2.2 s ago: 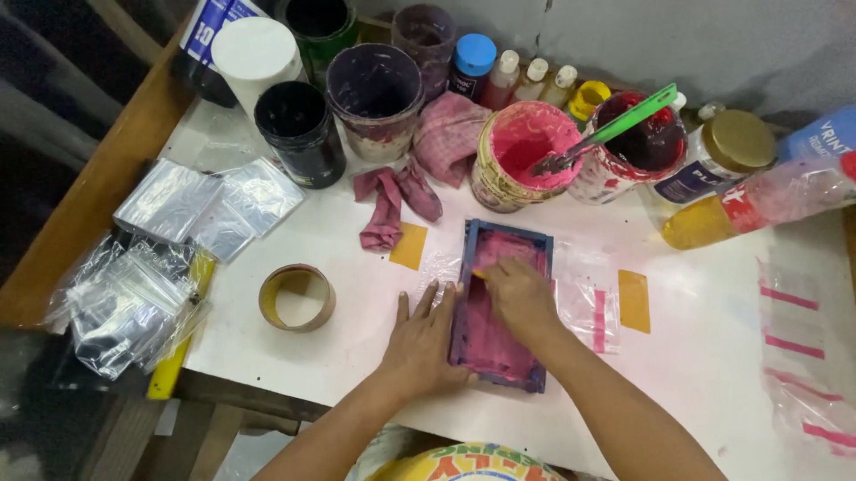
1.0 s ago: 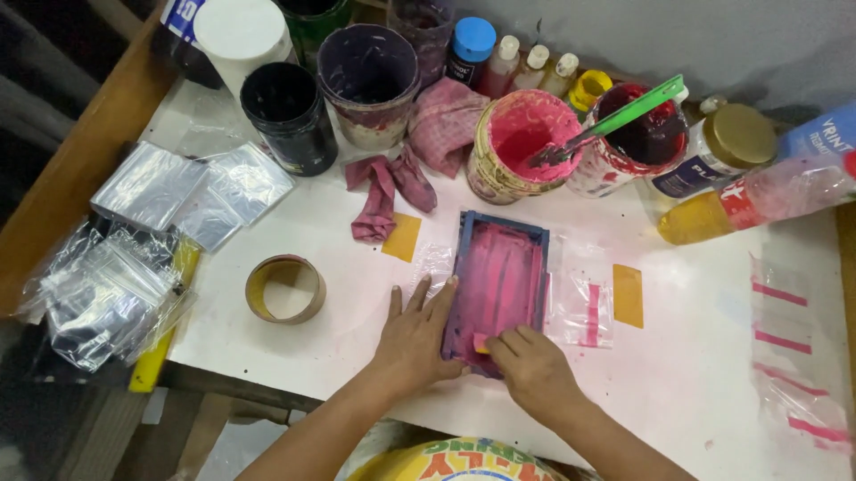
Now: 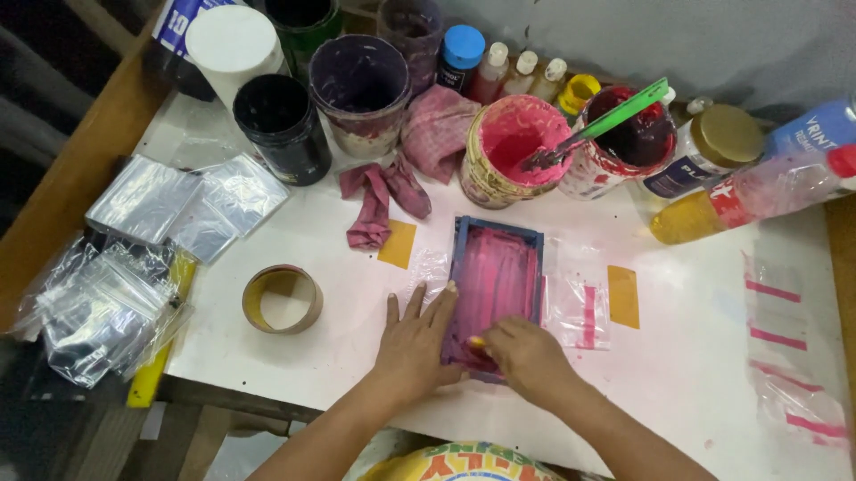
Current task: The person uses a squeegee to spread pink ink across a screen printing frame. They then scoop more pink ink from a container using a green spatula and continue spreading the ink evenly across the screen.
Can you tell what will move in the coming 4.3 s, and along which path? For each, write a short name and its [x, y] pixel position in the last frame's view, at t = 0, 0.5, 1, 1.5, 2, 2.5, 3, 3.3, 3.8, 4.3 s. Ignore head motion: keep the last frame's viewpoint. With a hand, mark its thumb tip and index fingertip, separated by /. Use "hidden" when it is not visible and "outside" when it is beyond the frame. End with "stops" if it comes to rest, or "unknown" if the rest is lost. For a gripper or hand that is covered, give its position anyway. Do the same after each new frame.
small orange-yellow squeegee: [476, 342] [497, 260] [492, 303] [479, 316] [505, 242] [478, 359] [487, 237] [476, 356] [499, 235] [478, 355]
right hand: [489, 351]/[484, 345] [509, 261]/[500, 256] [496, 310]/[501, 311] [480, 321]/[484, 320] [516, 243]/[515, 248] [474, 373]/[479, 356] [497, 239]/[496, 240] [490, 359]/[482, 355] [509, 241]/[509, 242] [488, 360]/[484, 355]

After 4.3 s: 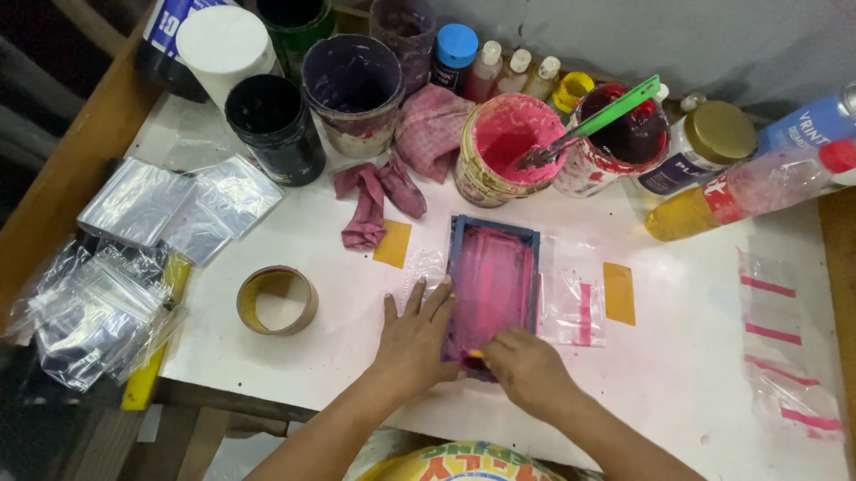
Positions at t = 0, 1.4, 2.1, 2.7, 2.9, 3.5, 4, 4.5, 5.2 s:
small orange-yellow squeegee: [476, 354] [489, 286] [485, 236] [491, 289] [497, 233] [473, 363] [489, 374] stops
left hand: [462, 373]/[452, 297] [459, 371]/[452, 297] [464, 376]/[452, 297] [460, 370]/[453, 297] [464, 376]/[453, 296] [459, 372]/[452, 298] [450, 315]/[442, 307] [462, 295]/[443, 292] [454, 293]/[437, 303]
right hand: [486, 359]/[483, 354] [490, 292]/[495, 292] [493, 236]/[497, 241] [492, 295]/[493, 291] [512, 238]/[505, 239] [468, 375]/[475, 370] [526, 383]/[531, 354] [605, 356]/[598, 337] [594, 354]/[599, 337]

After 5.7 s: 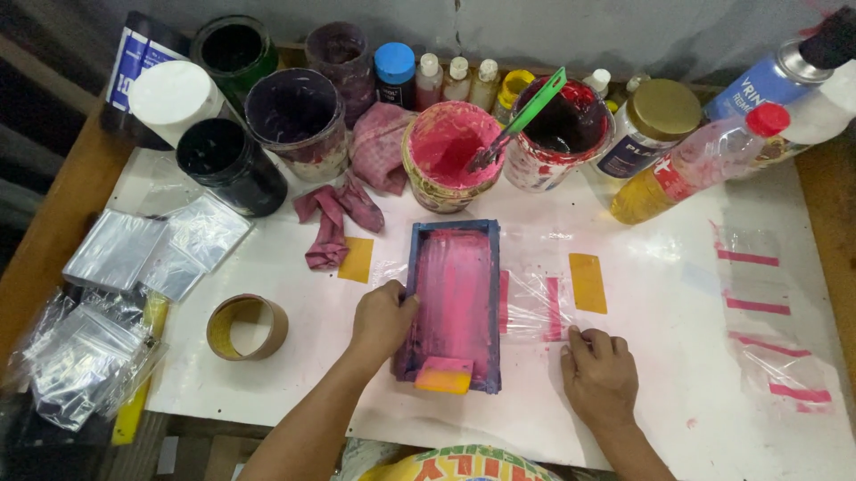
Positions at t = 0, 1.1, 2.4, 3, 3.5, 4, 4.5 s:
blue screen printing frame: [451, 305] [381, 303] [399, 306] [405, 309] [401, 327] [404, 344] [392, 315]
twisted dark pink rag: [334, 219] [334, 219] [334, 219] [334, 219] [334, 219] [330, 216] [281, 222]
left hand: [412, 298]/[403, 307] [336, 300]/[325, 318] [359, 299]/[351, 306] [362, 304]/[354, 313] [360, 319]/[352, 327] [368, 330]/[358, 334] [350, 311]/[342, 313]
right hand: [569, 347]/[572, 327] [578, 345]/[581, 331] [566, 348]/[571, 327] [536, 370]/[538, 349] [463, 313]/[462, 289] [343, 234]/[349, 203] [328, 196]/[331, 173]

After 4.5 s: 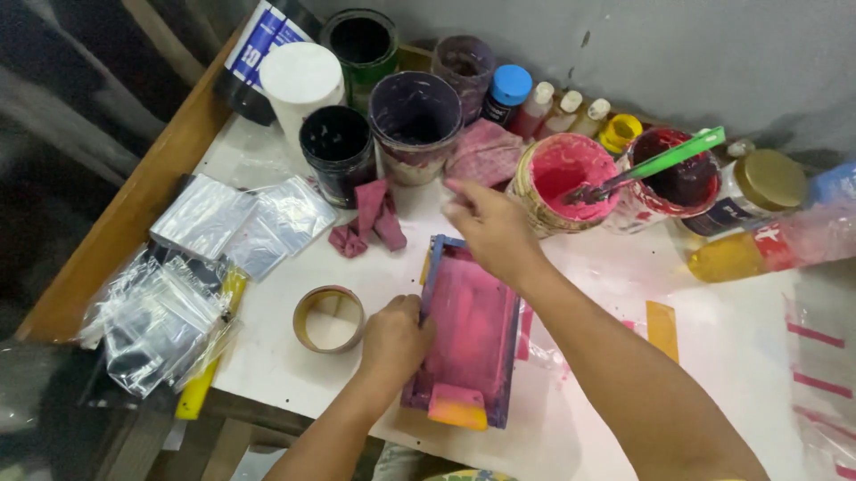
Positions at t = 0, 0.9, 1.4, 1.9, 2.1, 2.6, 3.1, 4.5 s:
blue screen printing frame: [465, 331] [482, 324] stops
left hand: [424, 320]/[414, 320] [439, 309]/[427, 321] stops
right hand: [448, 205]/[445, 181] [529, 424]/[526, 397] [523, 428]/[520, 397] [520, 430]/[520, 398] stops

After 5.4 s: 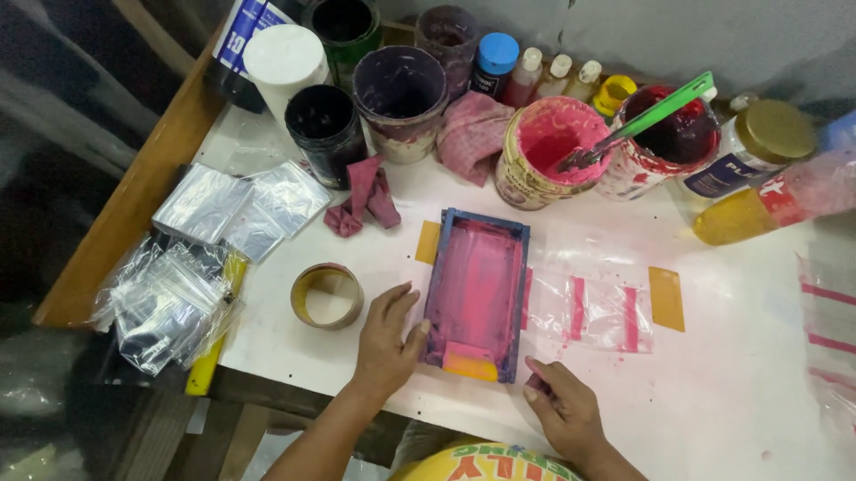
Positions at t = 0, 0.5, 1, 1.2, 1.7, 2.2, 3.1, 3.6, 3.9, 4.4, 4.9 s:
small orange-yellow squeegee: [471, 363] [459, 362] [472, 327] [468, 339] [465, 347] [505, 318] [470, 353] [478, 294] [464, 252] [460, 260] [449, 309]
left hand: [423, 321]/[416, 293] [437, 353]/[438, 309] [448, 354]/[439, 311] [454, 359]/[439, 309] [453, 368]/[437, 306] [454, 360]/[440, 304] [448, 351]/[437, 301] [456, 363]/[440, 304] [452, 362]/[436, 298] [452, 369]/[428, 284] [445, 370]/[425, 285]
right hand: [531, 391]/[529, 361] [457, 372]/[476, 373] [485, 331]/[488, 332] [482, 348]/[480, 344] [480, 353]/[479, 350] [518, 321]/[522, 322] [489, 355]/[486, 360] [478, 296]/[496, 305] [481, 256]/[478, 255] [474, 262]/[476, 267] [463, 313]/[463, 314]

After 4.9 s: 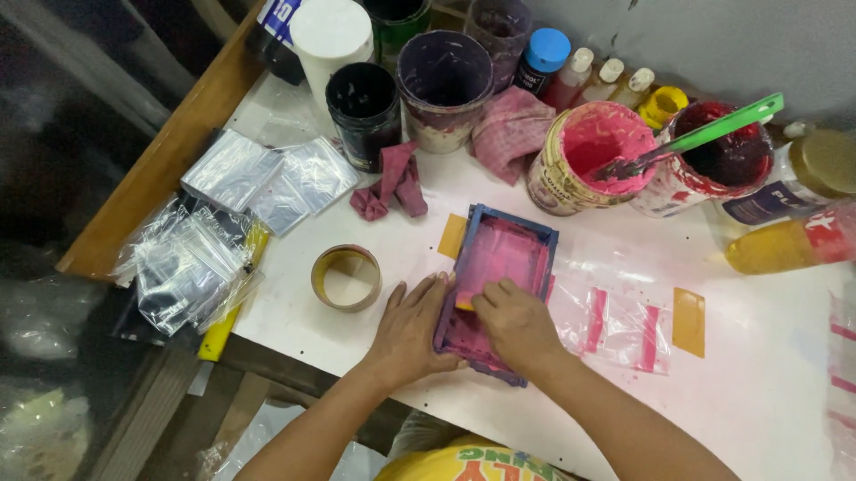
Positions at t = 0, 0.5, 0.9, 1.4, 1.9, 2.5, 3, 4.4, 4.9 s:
small orange-yellow squeegee: [467, 303] [459, 336] [460, 342] [521, 239] [507, 238] [480, 330] [518, 233] [505, 251] [508, 243]
left hand: [457, 364]/[446, 277] [462, 364]/[448, 280] [463, 364]/[449, 279] [465, 365]/[460, 286] stops
right hand: [481, 309]/[480, 310] [474, 338]/[479, 344] [472, 341]/[479, 347] [532, 249]/[535, 241] [521, 245]/[520, 248] [497, 335]/[492, 336] [514, 241]/[528, 238] [516, 261]/[515, 259] [513, 248]/[514, 245]

